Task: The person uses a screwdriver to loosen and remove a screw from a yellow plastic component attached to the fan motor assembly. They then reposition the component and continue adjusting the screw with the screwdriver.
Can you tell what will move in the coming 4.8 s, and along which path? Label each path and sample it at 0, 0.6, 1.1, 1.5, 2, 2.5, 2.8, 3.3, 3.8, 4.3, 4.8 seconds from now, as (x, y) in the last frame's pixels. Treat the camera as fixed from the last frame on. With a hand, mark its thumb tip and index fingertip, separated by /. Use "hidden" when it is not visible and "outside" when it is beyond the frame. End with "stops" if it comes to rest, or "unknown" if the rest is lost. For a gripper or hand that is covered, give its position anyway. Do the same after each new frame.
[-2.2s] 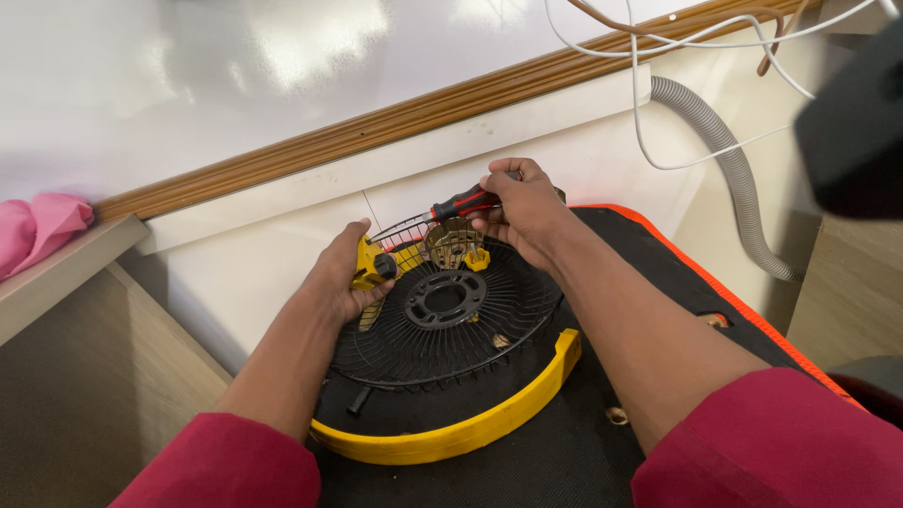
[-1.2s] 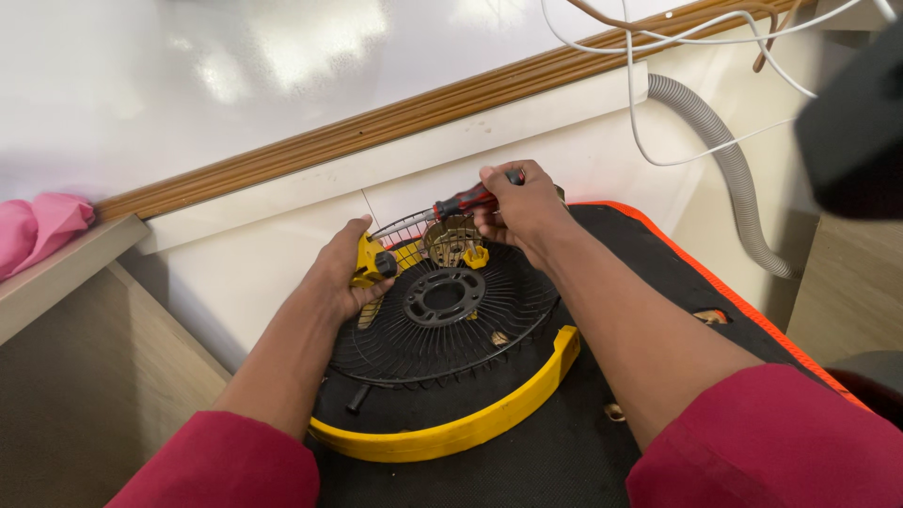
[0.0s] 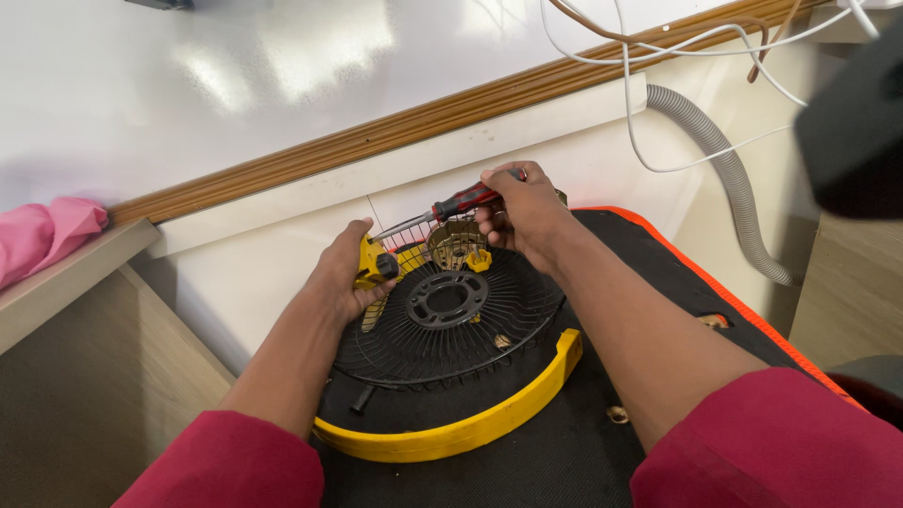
left hand: (367, 217)/(383, 242) (370, 219)/(384, 244) (370, 222)/(385, 247) (369, 223)/(384, 247) (370, 223)/(385, 246) (374, 221)/(385, 246) (372, 221)/(386, 243) (371, 219)/(386, 242) (368, 217)/(378, 238) (364, 215)/(371, 236) (357, 212)/(368, 230)
right hand: (488, 173)/(497, 179) (494, 176)/(500, 190) (485, 182)/(493, 193) (485, 177)/(490, 186) (493, 167)/(502, 193) (493, 174)/(511, 168) (498, 174)/(503, 189) (491, 172)/(494, 177) (497, 180)/(501, 198) (488, 180)/(493, 173) (483, 179)/(497, 175)

